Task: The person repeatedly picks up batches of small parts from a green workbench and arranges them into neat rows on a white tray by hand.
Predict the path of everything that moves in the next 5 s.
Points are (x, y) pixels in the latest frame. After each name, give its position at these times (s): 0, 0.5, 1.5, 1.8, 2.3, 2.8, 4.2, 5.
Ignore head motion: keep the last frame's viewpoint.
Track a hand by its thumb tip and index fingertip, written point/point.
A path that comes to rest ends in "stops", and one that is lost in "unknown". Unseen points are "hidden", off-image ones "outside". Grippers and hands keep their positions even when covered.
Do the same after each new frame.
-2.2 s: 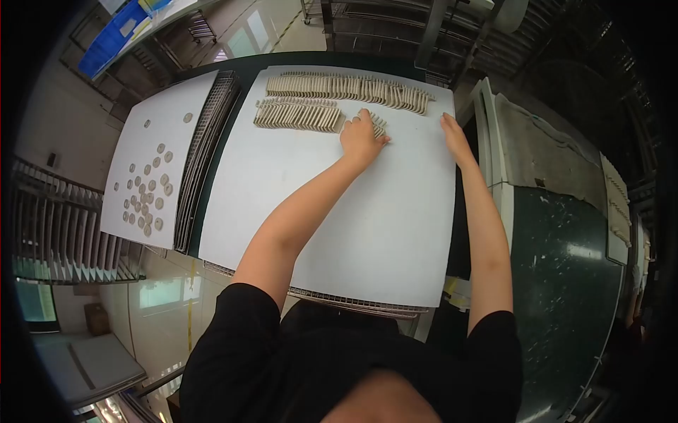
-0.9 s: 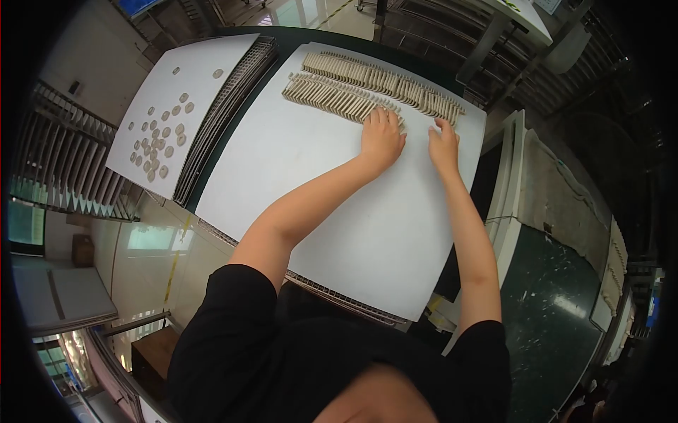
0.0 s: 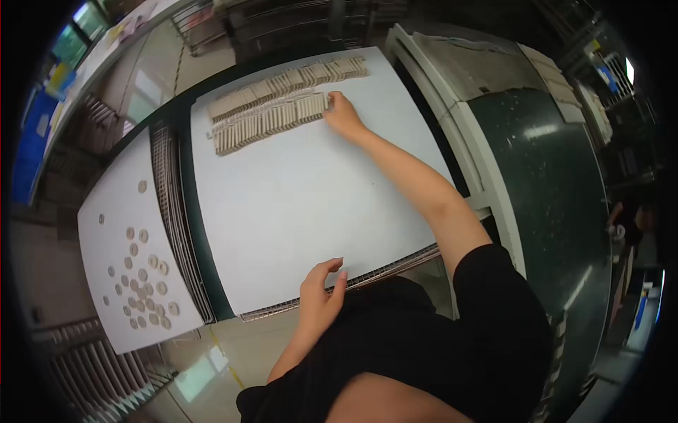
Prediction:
bunch of beige bent metal parts: (311, 106) (328, 118) stops
bunch of beige bent metal parts: hidden (569, 331) (563, 335) (565, 336) (583, 323) (499, 387) (435, 135) (431, 139)
bunch of beige bent metal parts: hidden (571, 351) (569, 355) (569, 356) (587, 338) (528, 342) (449, 140) (431, 127)
left hand: (342, 273)/(337, 262) (406, 280)/(404, 271) (543, 336)/(555, 317) (544, 333)/(555, 319) (562, 294)/(561, 300) (425, 328)/(464, 283) (408, 142)/(387, 118) (390, 149)/(366, 128)
right hand: (324, 112)/(330, 96) (501, 231)/(499, 222) (544, 347)/(552, 353) (544, 345)/(552, 353) (564, 328)/(557, 313) (517, 267)/(486, 265) (447, 128)/(429, 133) (426, 119)/(411, 120)

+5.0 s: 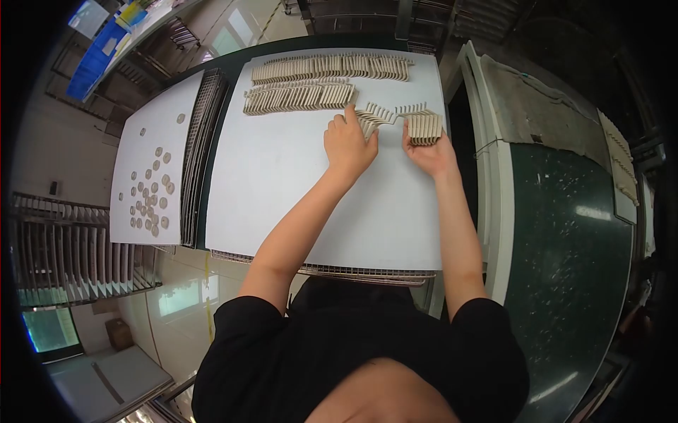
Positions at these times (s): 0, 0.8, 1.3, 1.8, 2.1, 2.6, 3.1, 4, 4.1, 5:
bunch of beige bent metal parts: (370, 121) (259, 232) (262, 236) (266, 241) (262, 227) (252, 134) (257, 125) hidden hidden hidden
bunch of beige bent metal parts: (422, 125) (377, 89) (373, 91) (376, 93) (363, 93) (376, 103) stops
bunch of beige bent metal parts: (513, 416) (513, 416) (513, 416) (513, 416) (513, 416) (513, 416) (513, 416) (513, 416) (513, 416) (522, 401)
left hand: (373, 134)/(352, 108) (268, 239)/(241, 228) unknown
right hand: (432, 120)/(412, 116) (381, 84)/(362, 84) (385, 93)/(359, 96) (394, 86)/(396, 88) (373, 89)/(387, 87) (361, 141)/(368, 136) (360, 206)/(365, 200) (484, 415)/(487, 416) outside outside

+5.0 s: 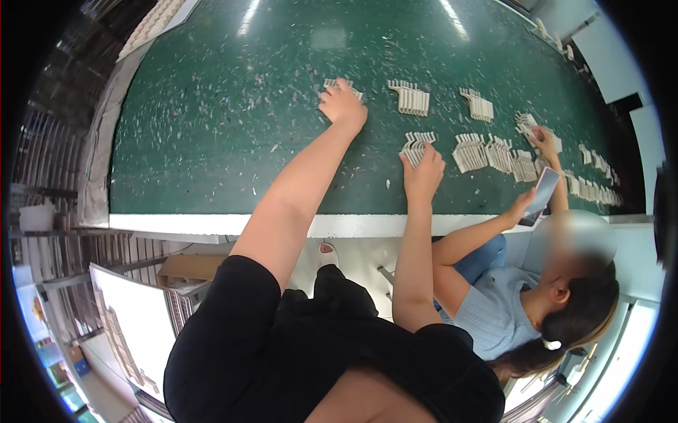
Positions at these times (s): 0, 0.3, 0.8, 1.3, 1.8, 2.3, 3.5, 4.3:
bunch of beige bent metal parts: (343, 92) (301, 135) (163, 391) outside (170, 403) (169, 397) (168, 397) (114, 300)
bunch of beige bent metal parts: (417, 149) (370, 163) (163, 347) outside (141, 362) (143, 366) (146, 374) (146, 374)
left hand: (361, 105)/(337, 84) (292, 123)/(299, 123) (155, 394)/(146, 383) outside (171, 402)/(168, 412) (169, 393)/(167, 405) (180, 403)/(166, 401) (121, 308)/(112, 307)
right hand: (403, 157)/(426, 143) (365, 165)/(371, 150) (159, 337)/(145, 352) (171, 422)/outside (148, 372)/(136, 361) (152, 380)/(138, 363) (172, 403)/(162, 391) (117, 304)/(111, 291)

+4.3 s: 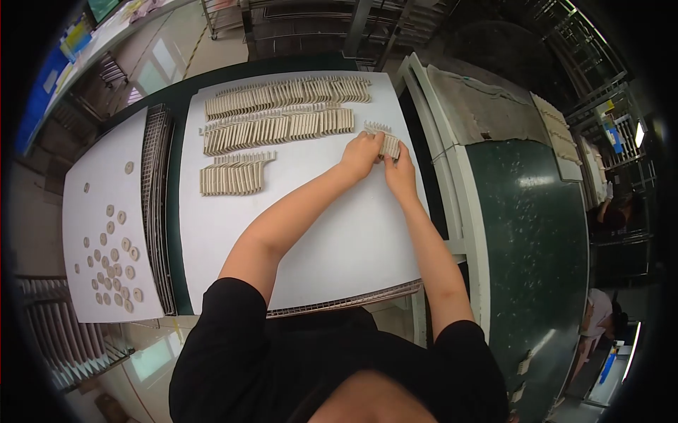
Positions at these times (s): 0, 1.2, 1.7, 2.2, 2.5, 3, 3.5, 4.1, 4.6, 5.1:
bunch of beige bent metal parts: (525, 366) (525, 366) (525, 366) (525, 366) (526, 368) (523, 362) (520, 358) outside (224, 395) (243, 288)
bunch of beige bent metal parts: (500, 403) (500, 403) (500, 403) (501, 399) (500, 397) (500, 396) (505, 377) (376, 380) (308, 286) (304, 185)
left hand: (376, 158)/(378, 140) (400, 273)/(414, 262) (449, 374)/(462, 371) (517, 376)/(518, 370) (527, 375)/(534, 358) (519, 369)/(531, 358) (526, 361)/(523, 348) (271, 410)/(312, 407) (225, 378)/(236, 343) (277, 270)/(236, 257)
right hand: (387, 155)/(400, 142) (428, 225)/(437, 212) (464, 368)/(467, 364) (502, 398)/(507, 410) (502, 395)/(508, 406) (503, 394)/(508, 402) (515, 382)/(514, 373) (390, 390)/(351, 383) (299, 299)/(304, 268) (280, 194)/(316, 174)

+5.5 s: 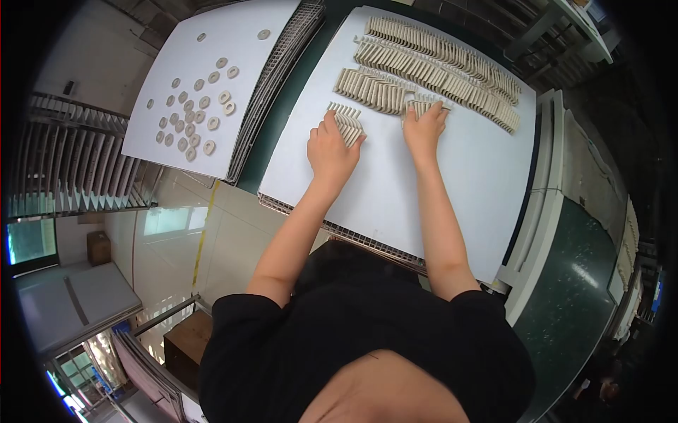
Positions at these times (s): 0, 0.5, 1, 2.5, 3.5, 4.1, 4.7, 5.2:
bunch of beige bent metal parts: (345, 125) (316, 127) (316, 127) (331, 129) stops
left hand: (360, 139)/(333, 113) (376, 129)/(365, 93) (402, 107)/(406, 92) (314, 148)/(315, 122) (332, 157)/(322, 123) (467, 386)/(496, 382) (468, 410)/(486, 410) (496, 386)/(511, 384)
right hand: (410, 107)/(440, 103) (400, 130)/(411, 96) (398, 129)/(417, 99) (380, 143)/(414, 133) (370, 222)/(402, 202) outside outside outside

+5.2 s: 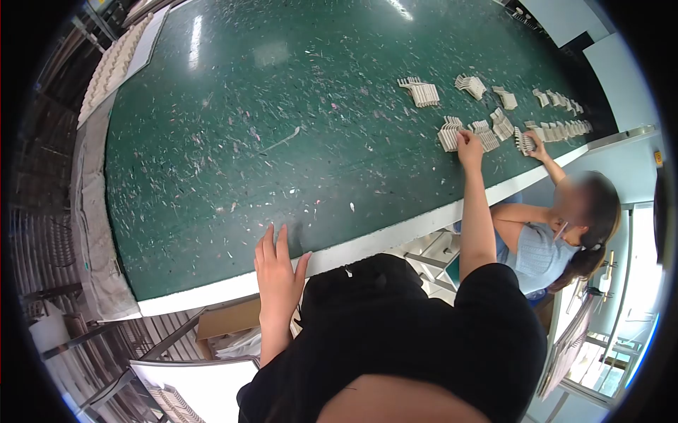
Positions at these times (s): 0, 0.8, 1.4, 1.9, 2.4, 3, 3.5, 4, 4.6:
bunch of beige bent metal parts: (423, 93) (423, 93) (423, 93) (416, 89) (409, 108) outside outside outside outside
bunch of beige bent metal parts: (451, 134) (452, 135) (457, 131) (452, 130) (451, 131) (349, 407) outside (216, 415) outside
left hand: (306, 255)/(284, 227) (349, 242)/(335, 212) (434, 143)/(416, 125) (437, 90)/(410, 72) (423, 108)/(390, 100) outside outside outside outside
right hand: (459, 133)/(460, 131) (458, 136)/(469, 130) (444, 133)/(467, 125) (441, 136)/(462, 121) (445, 139)/(461, 126) (346, 410)/outside outside outside/(211, 417) outside

